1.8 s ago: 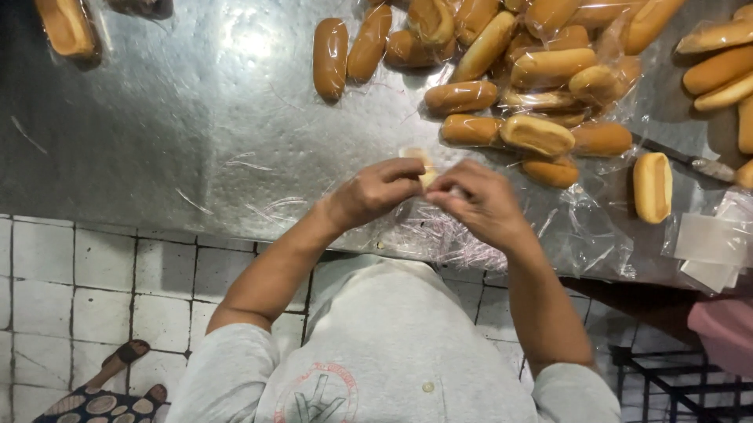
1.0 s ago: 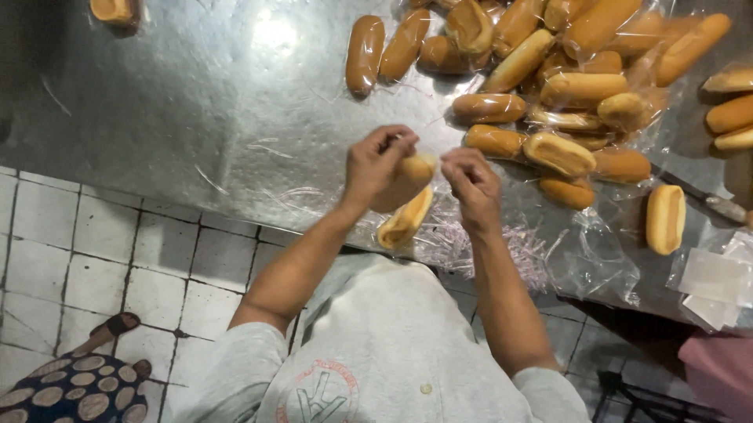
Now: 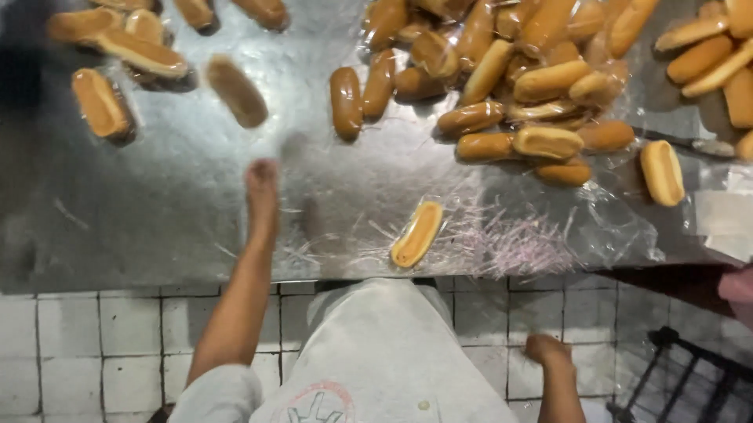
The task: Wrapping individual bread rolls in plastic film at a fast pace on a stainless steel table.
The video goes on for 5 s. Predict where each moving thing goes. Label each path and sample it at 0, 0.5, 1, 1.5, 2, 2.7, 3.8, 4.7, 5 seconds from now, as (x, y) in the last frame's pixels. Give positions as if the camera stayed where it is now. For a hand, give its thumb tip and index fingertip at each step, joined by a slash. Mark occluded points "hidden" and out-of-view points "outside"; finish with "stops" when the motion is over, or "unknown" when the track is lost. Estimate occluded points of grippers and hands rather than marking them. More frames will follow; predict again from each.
bread roll in clear wrapper: (237, 92) (193, 76) stops
bread roll in clear wrapper: (416, 234) (403, 179) (401, 176) (370, 192) (323, 191) (372, 235) (405, 217) (419, 212) (407, 205)
bread roll in clear wrapper: hidden hidden hidden hidden (407, 151) (404, 166) stops
pile of wrapped bread rolls: (500, 56) (500, 56) (465, 18) (345, 34) (283, 112) stops
left hand: (277, 178)/(269, 171) (410, 204)/(380, 168) (268, 274)/(256, 279) (394, 206)/(354, 181) (333, 184)/(288, 184) (355, 270)/(359, 224) (399, 204)/(398, 196) (418, 224)/(421, 213) (403, 220)/(399, 216)
right hand: (529, 360)/(531, 348) (615, 134)/(618, 127) (581, 31)/(577, 31) (387, 41)/(400, 27) (405, 165)/(418, 150) (391, 236)/(389, 207) (435, 201)/(430, 197) (410, 229)/(421, 221) (459, 221)/(466, 221)

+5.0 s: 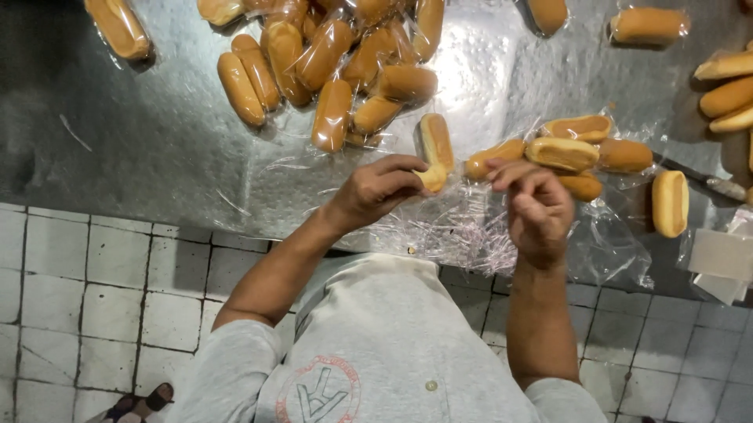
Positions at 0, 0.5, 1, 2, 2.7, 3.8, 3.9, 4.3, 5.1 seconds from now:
bread roll in clear wrapper: (428, 179) (405, 196) (436, 187) (428, 197) (408, 178) (277, 60) (231, 21) hidden hidden
bread roll in clear wrapper: (437, 140) (437, 140) (437, 140) (437, 140) (437, 140) (436, 135) (425, 151) (389, 206) (408, 199)
left hand: (427, 190)/(424, 185) (419, 196)/(421, 176) (423, 193)/(421, 194) (433, 169)/(423, 172) (399, 142)/(398, 148) (243, 111)/(248, 107) (293, 135)/(293, 122) (401, 217)/(410, 176) (416, 206)/(407, 207)
right hand: (484, 201)/(491, 202) (423, 197)/(428, 194) (433, 203)/(440, 199) (452, 207)/(455, 190) (441, 159)/(439, 163) (430, 161)/(444, 152) (429, 168)/(430, 172) (424, 191)/(430, 156) (416, 213)/(421, 209)

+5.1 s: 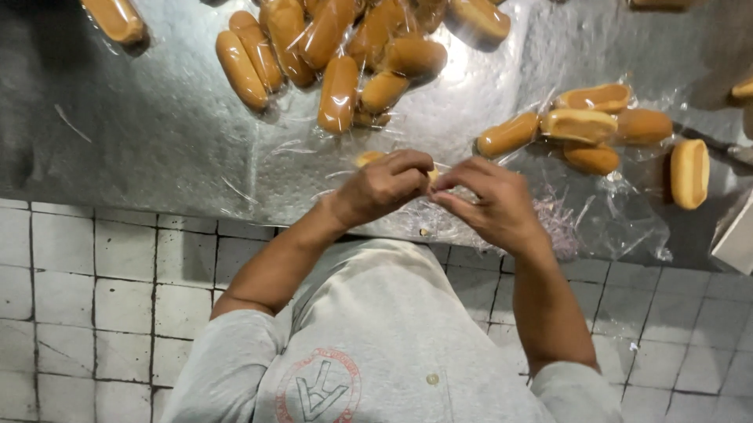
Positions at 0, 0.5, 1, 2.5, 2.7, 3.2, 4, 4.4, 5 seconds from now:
bread roll in clear wrapper: (426, 179) (433, 182) (434, 157) hidden hidden hidden hidden hidden hidden
bread roll in clear wrapper: hidden hidden hidden (420, 176) (420, 183) (439, 167) (416, 159) (414, 163) (389, 174)
left hand: (434, 186)/(424, 187) (434, 152)/(427, 152) (419, 162)/(408, 156) (408, 202)/(406, 140) (412, 208)/(426, 148) (437, 174)/(437, 176) (424, 114)/(421, 111) (396, 177)/(398, 163) (368, 186)/(382, 158)
right hand: (436, 192)/(441, 188) (561, 189)/(561, 170) (441, 173)/(452, 172) (456, 156)/(460, 145) (448, 168)/(453, 158) (461, 189)/(465, 186) (473, 130)/(472, 128) (415, 177)/(419, 178) (412, 179)/(413, 184)

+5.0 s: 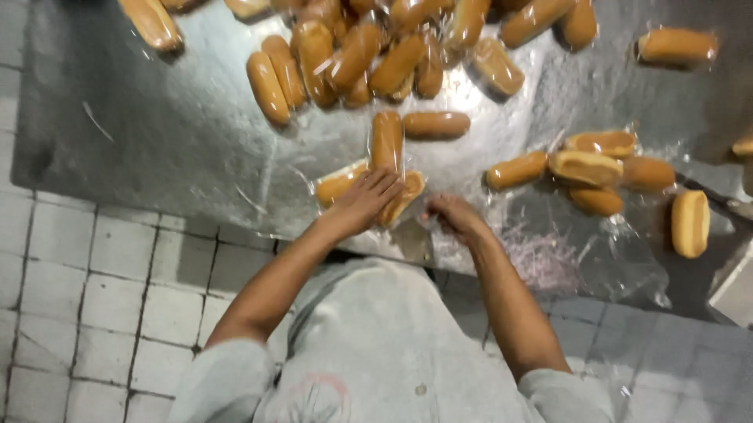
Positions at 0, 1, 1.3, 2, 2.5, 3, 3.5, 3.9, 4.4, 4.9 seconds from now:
bread roll in clear wrapper: hidden (452, 208) (459, 227) (485, 182) (471, 178) (473, 142) (464, 149) (461, 173) (490, 174) (493, 211)
left hand: (381, 206)/(397, 182) (438, 232)/(454, 192) (448, 227)/(468, 196) (476, 175)/(480, 169) (489, 169)/(488, 162) (469, 166)/(473, 163) (464, 168)/(462, 167) (463, 180)/(460, 174) (490, 192)/(494, 184) (514, 172)/(504, 169)
right hand: (425, 205)/(425, 210) (488, 228)/(499, 181) (482, 217)/(485, 207) (523, 218)/(522, 216) (481, 177)/(489, 183) (475, 166)/(479, 163) (498, 177)/(507, 170) (500, 187)/(506, 191) (488, 192)/(496, 193) (610, 234)/(614, 247)

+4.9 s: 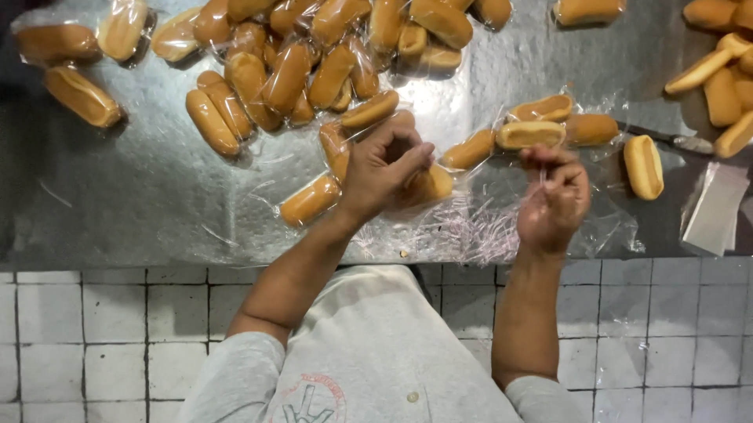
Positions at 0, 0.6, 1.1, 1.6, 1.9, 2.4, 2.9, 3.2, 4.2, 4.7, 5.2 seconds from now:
bread roll in clear wrapper: (424, 187) (412, 173) (403, 192) hidden hidden hidden hidden hidden hidden hidden hidden
bread roll in clear wrapper: (311, 200) (311, 200) (311, 200) (312, 193) (330, 186) (346, 188) (454, 194) (442, 196) (435, 227) (426, 179) (266, 130)
left hand: (432, 146)/(423, 146) (418, 128)/(414, 127) (404, 237)/(409, 207) (326, 203)/(301, 172) (334, 213)/(323, 168) (370, 215)/(339, 158) (423, 192)/(423, 186) (422, 177)/(422, 171) (426, 180)/(421, 180) (405, 190)/(399, 180) (255, 163)/(258, 156)
right hand: (543, 184)/(551, 195) (456, 151)/(453, 153) (417, 218)/(418, 215) (482, 289)/(493, 287) (403, 226)/(414, 193) (371, 192)/(372, 186) (468, 194)/(468, 192) (467, 189)/(466, 184) (489, 216)/(488, 187) (438, 198)/(445, 191) (361, 182)/(379, 172)

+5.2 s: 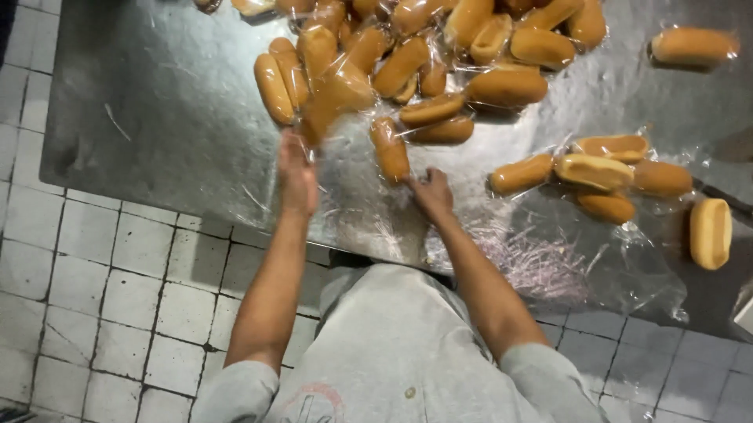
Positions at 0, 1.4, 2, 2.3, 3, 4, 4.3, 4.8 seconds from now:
bread roll in clear wrapper: (389, 149) (490, 220) (478, 204) (461, 218) (475, 195) (477, 199) (504, 208) (449, 163)
left hand: (306, 137)/(310, 131) (472, 211)/(479, 206) (471, 210)/(467, 207) (468, 214)/(462, 207) (471, 212)/(467, 206) (471, 210)/(464, 204) (482, 177)/(476, 174) (434, 169)/(431, 168)
right hand: (402, 178)/(422, 172) (506, 220)/(511, 216) (466, 221)/(477, 218) (482, 235)/(493, 236) (493, 216)/(504, 199) (480, 224)/(488, 223) (543, 240)/(560, 200) (471, 189)/(482, 182)

